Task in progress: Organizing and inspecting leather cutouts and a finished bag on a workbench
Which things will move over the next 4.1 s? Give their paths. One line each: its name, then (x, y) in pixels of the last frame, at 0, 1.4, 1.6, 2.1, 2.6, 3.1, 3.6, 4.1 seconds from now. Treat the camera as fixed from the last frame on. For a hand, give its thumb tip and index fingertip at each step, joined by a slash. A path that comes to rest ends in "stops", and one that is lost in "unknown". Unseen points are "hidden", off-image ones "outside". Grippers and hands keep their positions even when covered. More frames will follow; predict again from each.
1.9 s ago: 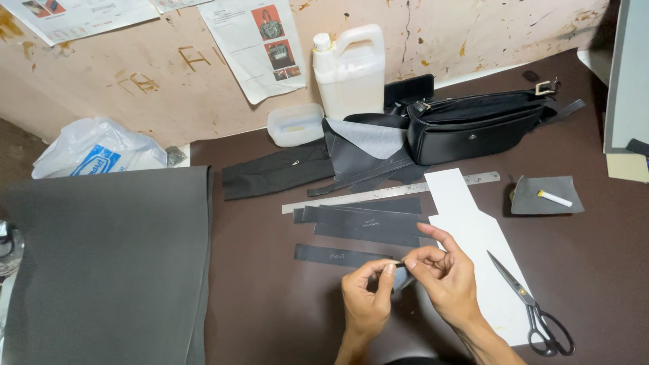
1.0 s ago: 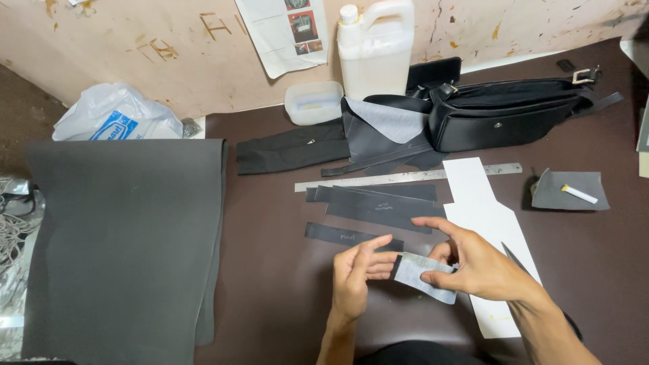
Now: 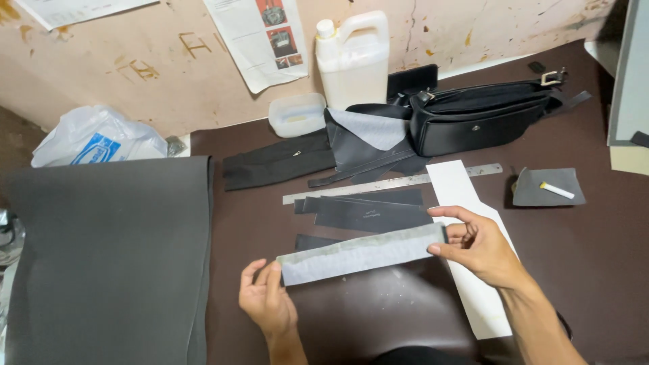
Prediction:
black leather strip with pale grey backing: (361, 254) (367, 251) (373, 248) (409, 282) (387, 276) (374, 275) stops
left hand: (275, 265)/(264, 263) (276, 272)/(260, 261) (283, 280)/(267, 266) (388, 266)/(384, 247) (374, 250)/(365, 229) (388, 252)/(376, 217) (391, 255)/(380, 218) (386, 251)/(377, 217)
right hand: (429, 250)/(425, 216) (447, 236)/(443, 235) (454, 233)/(452, 228) (401, 272)/(398, 229) (400, 276)/(398, 243) (388, 297)/(390, 250) (398, 276)/(405, 235) (435, 248)/(413, 222)

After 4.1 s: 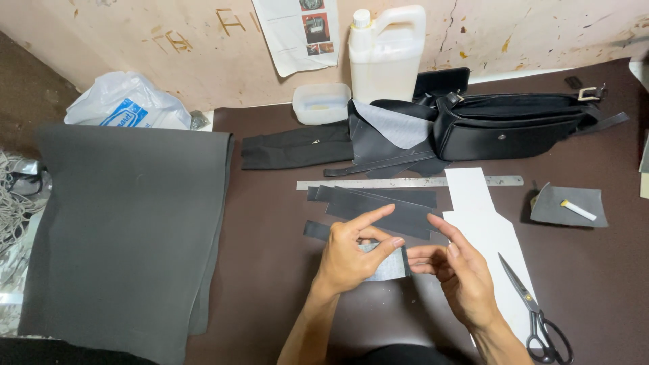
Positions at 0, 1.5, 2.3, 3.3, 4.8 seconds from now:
black leather strip with pale grey backing: (385, 263) (399, 282) (391, 282) stops
left hand: (400, 241)/(394, 208) (360, 275)/(344, 256) (352, 269)/(347, 265) (349, 269)/(347, 262) (343, 271)/(348, 262)
right hand: (449, 246)/(429, 219) (369, 276)/(366, 259) (362, 269)/(353, 264) (363, 269)/(352, 266) (371, 273)/(360, 266)

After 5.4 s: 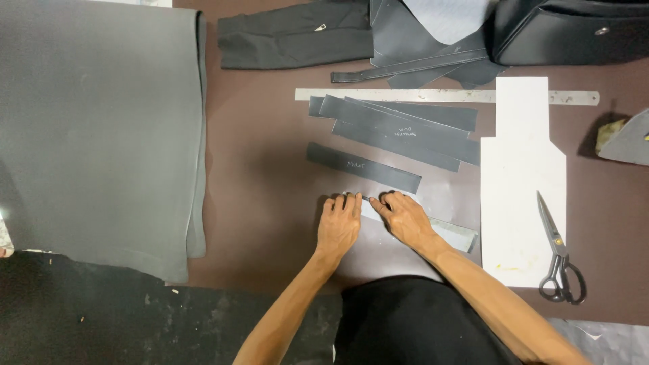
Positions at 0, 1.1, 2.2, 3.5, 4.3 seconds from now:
left hand: (355, 209)/(359, 197) (356, 212)/(365, 199) (364, 216)/(372, 202) (377, 221)/(382, 203) (386, 225)/(394, 205)
right hand: (383, 209)/(372, 201) (383, 210)/(374, 201) (395, 215)/(385, 205) (410, 219)/(399, 209) (413, 219)/(401, 209)

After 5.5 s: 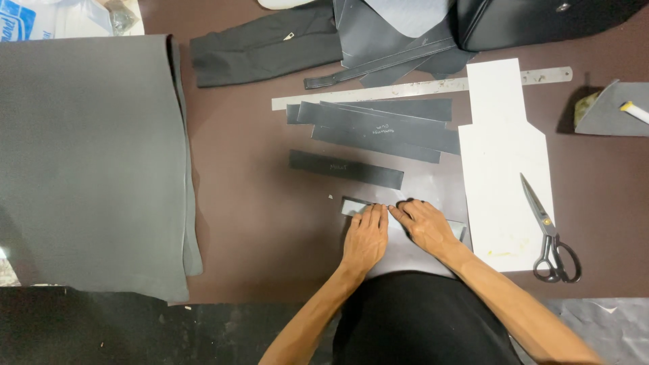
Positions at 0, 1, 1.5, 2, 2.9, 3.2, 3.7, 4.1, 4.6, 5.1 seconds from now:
black leather strip with pale grey backing: (402, 219) (383, 217) (383, 218) stops
left hand: (382, 225)/(385, 206) (361, 224)/(368, 207) (364, 225)/(372, 208) (369, 226)/(377, 209) (373, 225)/(383, 208) (379, 224)/(389, 208) (385, 228)/(394, 212) (386, 228)/(394, 213) (396, 232)/(405, 216) (405, 235)/(408, 217)
right hand: (402, 216)/(391, 209) (385, 215)/(376, 207) (393, 215)/(383, 209) (396, 217)/(386, 209) (402, 219)/(393, 213) (402, 219)/(394, 214) (410, 222)/(400, 217) (415, 224)/(406, 218) (423, 227)/(411, 219) (424, 227)/(413, 220)

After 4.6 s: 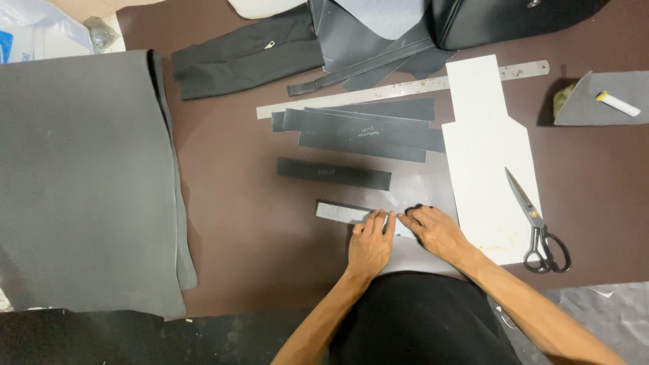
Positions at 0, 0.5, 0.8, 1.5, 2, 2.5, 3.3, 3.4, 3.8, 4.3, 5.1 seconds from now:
black leather strip with pale grey backing: (375, 221) (376, 220) (377, 220) (357, 219) stops
left hand: (385, 231)/(394, 215) (394, 234)/(397, 216) (379, 233)/(383, 212) (386, 218)/(389, 211) (403, 219)/(409, 216) (402, 220)/(410, 218) (401, 222)/(411, 219) (400, 222)/(410, 219) (394, 223)/(404, 219) (389, 223)/(396, 218) (395, 223)/(404, 218)
right hand: (412, 225)/(400, 217) (414, 225)/(403, 218) (413, 225)/(402, 218) (411, 222)/(406, 215) (418, 223)/(416, 217) (420, 223)/(419, 223) (427, 231)/(417, 221) (429, 227)/(424, 216) (430, 235)/(420, 213) (428, 233)/(419, 212) (413, 214)/(419, 227)

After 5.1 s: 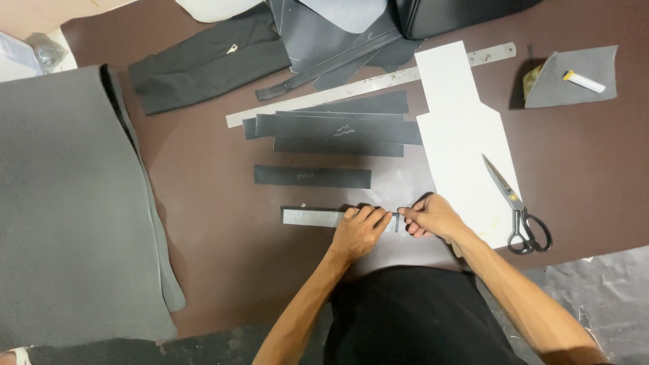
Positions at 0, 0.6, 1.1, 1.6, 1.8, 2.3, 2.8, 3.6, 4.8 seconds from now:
left hand: (381, 223)/(390, 216) (382, 223)/(389, 218) (381, 223)/(389, 217) (372, 224)/(382, 217) (372, 224)/(382, 216) (371, 224)/(379, 217) (371, 225)/(381, 217) (369, 225)/(378, 218) (367, 226)/(371, 217)
right hand: (398, 212)/(406, 224) (399, 217)/(406, 224) (397, 216)/(405, 223) (399, 216)/(402, 222) (400, 218)/(404, 220) (408, 231)/(395, 216) (403, 237)/(392, 226) (397, 235)/(393, 230) (387, 231)/(385, 230)

